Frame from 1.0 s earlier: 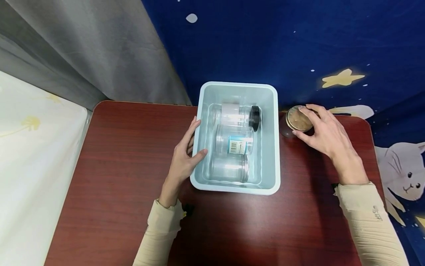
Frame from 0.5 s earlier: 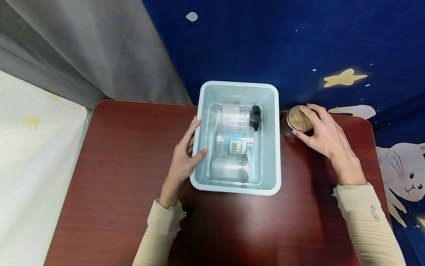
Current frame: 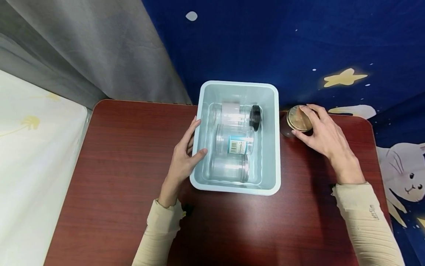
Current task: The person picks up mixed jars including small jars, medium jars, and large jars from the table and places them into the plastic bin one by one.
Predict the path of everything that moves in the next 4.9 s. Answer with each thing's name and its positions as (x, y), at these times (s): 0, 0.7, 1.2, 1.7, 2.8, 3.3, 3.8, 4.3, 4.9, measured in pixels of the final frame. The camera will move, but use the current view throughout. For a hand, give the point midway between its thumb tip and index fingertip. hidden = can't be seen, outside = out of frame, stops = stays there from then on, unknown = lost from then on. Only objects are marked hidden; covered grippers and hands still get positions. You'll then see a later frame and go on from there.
clear jar with gold metal lid: (297, 122) (298, 122) (299, 123) (301, 123) (302, 119) (299, 118) (298, 116) (296, 111) (288, 105)
right hand: (294, 120) (296, 118) (298, 119) (301, 119) (304, 113) (297, 113) (295, 111) (289, 107) (279, 101)

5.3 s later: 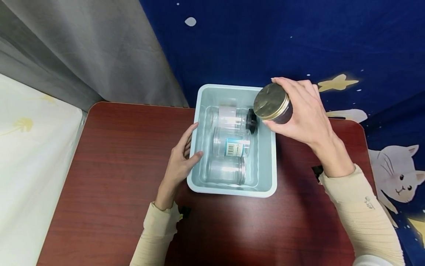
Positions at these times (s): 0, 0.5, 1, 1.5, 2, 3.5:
clear jar with gold metal lid: (274, 105) (267, 105) (257, 103) (248, 104) (240, 107) (232, 115)
right hand: (266, 102) (258, 101) (248, 97) (237, 98) (228, 102) (215, 113)

